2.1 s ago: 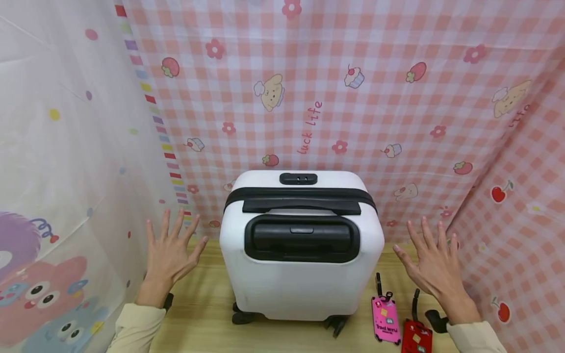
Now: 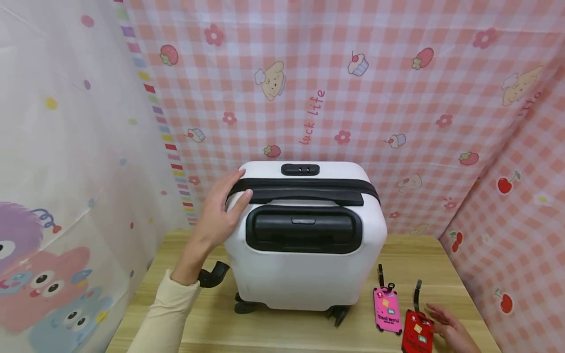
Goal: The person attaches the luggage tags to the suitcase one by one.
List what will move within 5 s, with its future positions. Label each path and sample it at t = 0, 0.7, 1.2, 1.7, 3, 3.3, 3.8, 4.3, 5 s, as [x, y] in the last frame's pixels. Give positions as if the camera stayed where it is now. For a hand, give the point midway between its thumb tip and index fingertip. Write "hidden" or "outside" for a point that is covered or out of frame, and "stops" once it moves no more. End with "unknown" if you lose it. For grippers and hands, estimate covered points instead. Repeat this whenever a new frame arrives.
red luggage tag: [418, 332] [418, 331] [419, 330] [416, 327] [423, 263] [417, 253] [404, 246] [380, 248] [343, 253]
right hand: [419, 310] [409, 310] [410, 311] [405, 304] [419, 232] [415, 219] [403, 211] [378, 206] [337, 212]

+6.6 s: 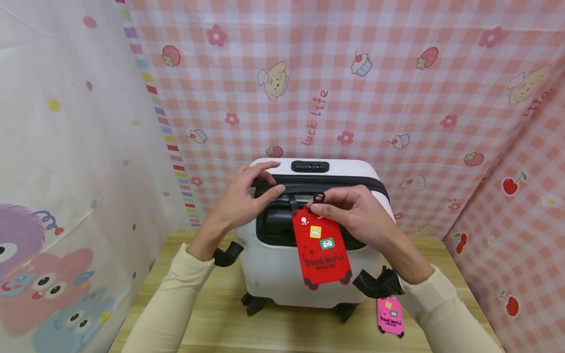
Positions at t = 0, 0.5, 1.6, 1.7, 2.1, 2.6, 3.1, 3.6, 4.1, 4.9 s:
red luggage tag: [320, 246] [312, 237] [309, 248] [309, 248] [307, 251] [302, 251] [303, 253] [298, 251] [297, 251] [294, 248]
left hand: [280, 177] [290, 190] [292, 192] [291, 193] [292, 196] [292, 189] stops
right hand: [309, 208] [306, 200] [306, 217] [307, 219] [305, 225] [301, 224] stops

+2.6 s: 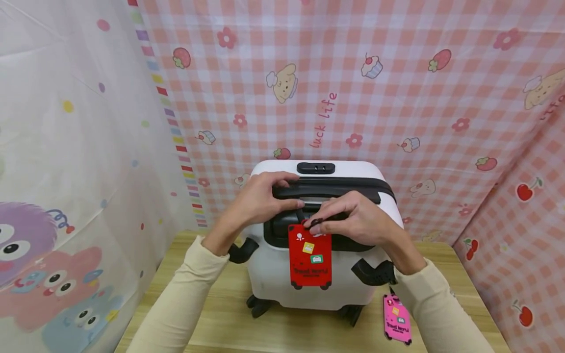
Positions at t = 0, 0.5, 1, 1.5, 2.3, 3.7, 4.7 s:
red luggage tag: [310, 255] [311, 256] [306, 254] [304, 254] [301, 251] [299, 233] [287, 225]
left hand: [300, 191] [301, 193] [300, 190] [301, 192] [298, 191] [296, 172] [299, 173]
right hand: [309, 227] [308, 227] [308, 226] [307, 227] [307, 226] [298, 211] [300, 196]

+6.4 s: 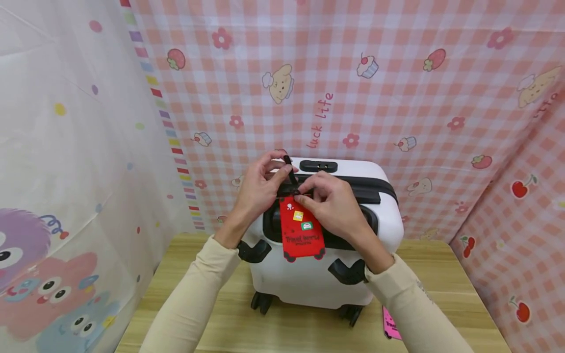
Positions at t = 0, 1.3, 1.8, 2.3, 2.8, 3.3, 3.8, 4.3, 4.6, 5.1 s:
red luggage tag: [302, 227] [297, 227] [297, 226] [297, 226] [299, 228] [297, 228] stops
left hand: [289, 164] [293, 175] [293, 177] [293, 178] [293, 180] [289, 182] [292, 184] [290, 187] stops
right hand: [295, 195] [298, 183] [297, 183] [298, 182] [297, 184] [295, 189] [293, 190] [292, 194] stops

